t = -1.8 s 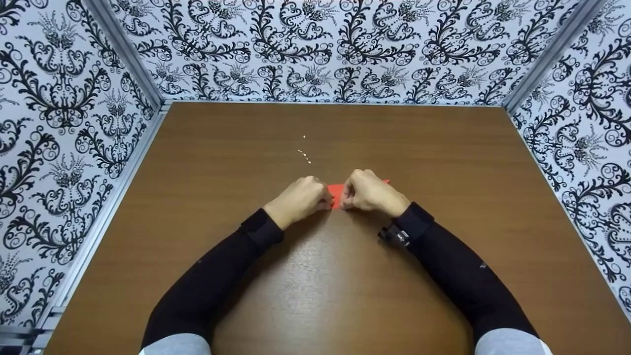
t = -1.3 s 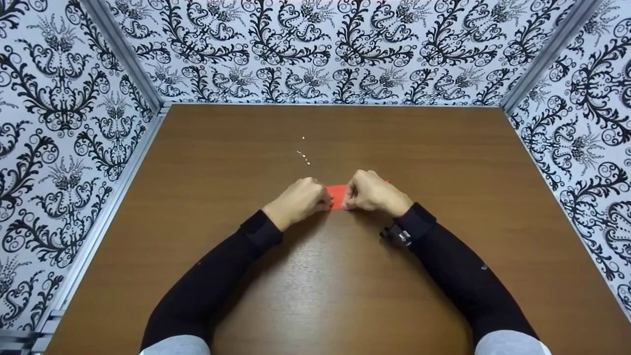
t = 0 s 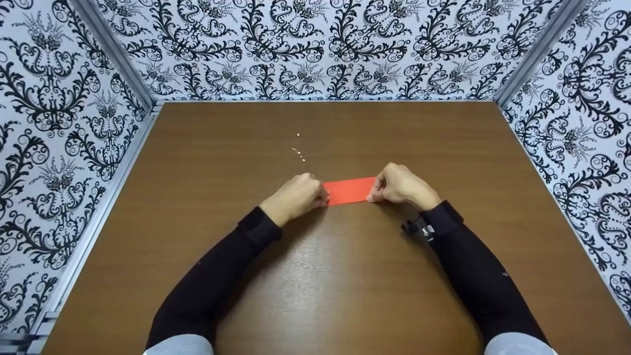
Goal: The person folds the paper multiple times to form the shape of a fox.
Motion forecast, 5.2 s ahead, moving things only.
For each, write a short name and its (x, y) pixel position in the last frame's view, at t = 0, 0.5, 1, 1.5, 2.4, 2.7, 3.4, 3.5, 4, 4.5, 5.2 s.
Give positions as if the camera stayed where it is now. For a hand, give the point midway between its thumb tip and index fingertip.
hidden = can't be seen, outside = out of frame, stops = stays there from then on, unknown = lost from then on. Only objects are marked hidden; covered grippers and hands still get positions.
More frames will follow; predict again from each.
right hand: (372, 201) (378, 181) (376, 180) (376, 182) (375, 180) (374, 181) (369, 177) (368, 179) (357, 190) (352, 200) (346, 213)

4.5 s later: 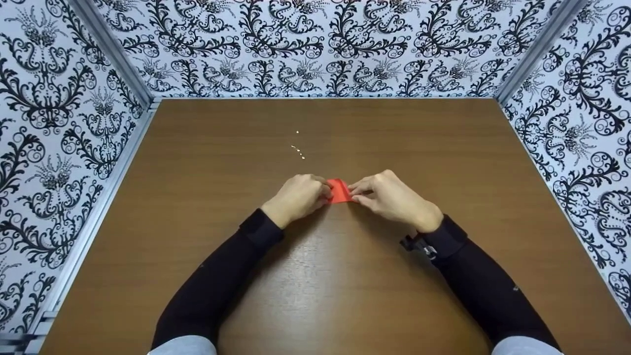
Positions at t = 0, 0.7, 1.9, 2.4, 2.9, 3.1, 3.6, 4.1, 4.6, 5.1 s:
right hand: (352, 198) (346, 211) (347, 217) (346, 217) (348, 219) (346, 220) (347, 212) (355, 183) (344, 184) (346, 185)

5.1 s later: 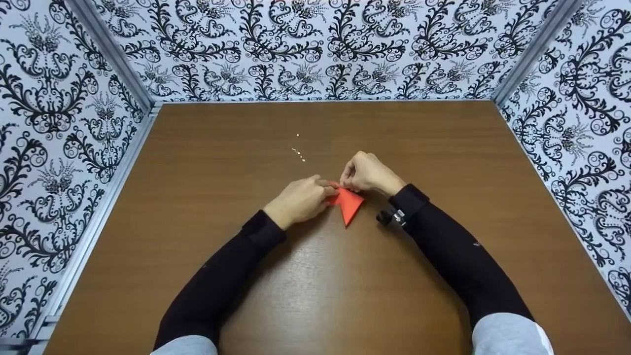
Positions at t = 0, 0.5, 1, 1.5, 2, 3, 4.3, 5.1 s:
right hand: (346, 187) (347, 187) (347, 187) (350, 189) (354, 192) (360, 198) (367, 202) (369, 203)

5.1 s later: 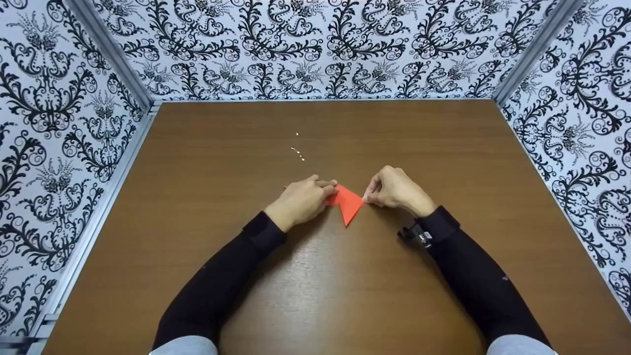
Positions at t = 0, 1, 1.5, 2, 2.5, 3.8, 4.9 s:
orange-red folded paper: (343, 199) (340, 199) (339, 198) (338, 198) (334, 195) stops
left hand: (334, 200) (336, 199) (336, 198) (334, 200) (322, 197) (302, 190) (308, 185)
right hand: (368, 203) (345, 198) stops

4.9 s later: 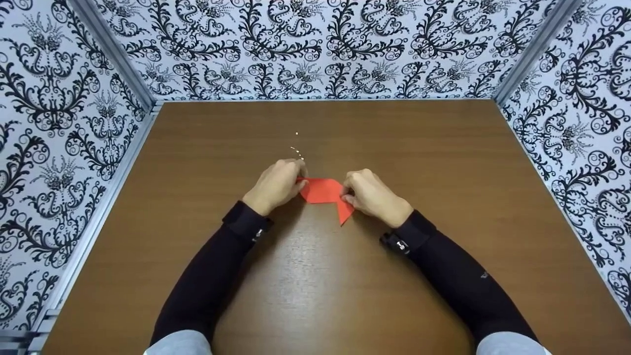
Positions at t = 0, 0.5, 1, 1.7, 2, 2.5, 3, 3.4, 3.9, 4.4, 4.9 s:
orange-red folded paper: (327, 193) (333, 194) (337, 197) (339, 200) (338, 201) stops
left hand: (306, 183) (317, 194) (329, 207) (334, 211) (335, 216) (335, 220) (334, 218) (335, 218) (331, 209) (330, 192) (332, 192)

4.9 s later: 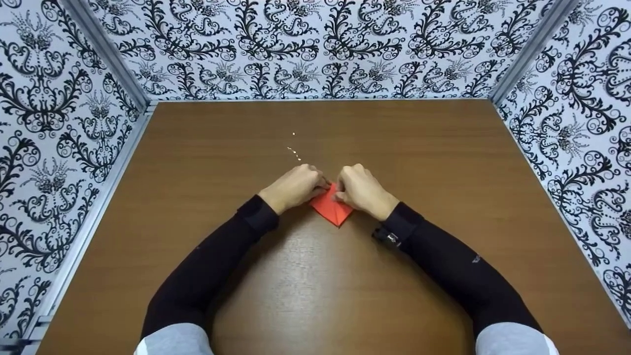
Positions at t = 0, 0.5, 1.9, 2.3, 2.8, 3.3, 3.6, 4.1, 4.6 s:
left hand: (330, 193) (323, 199) (301, 216) (297, 218) (308, 220) (328, 227) stops

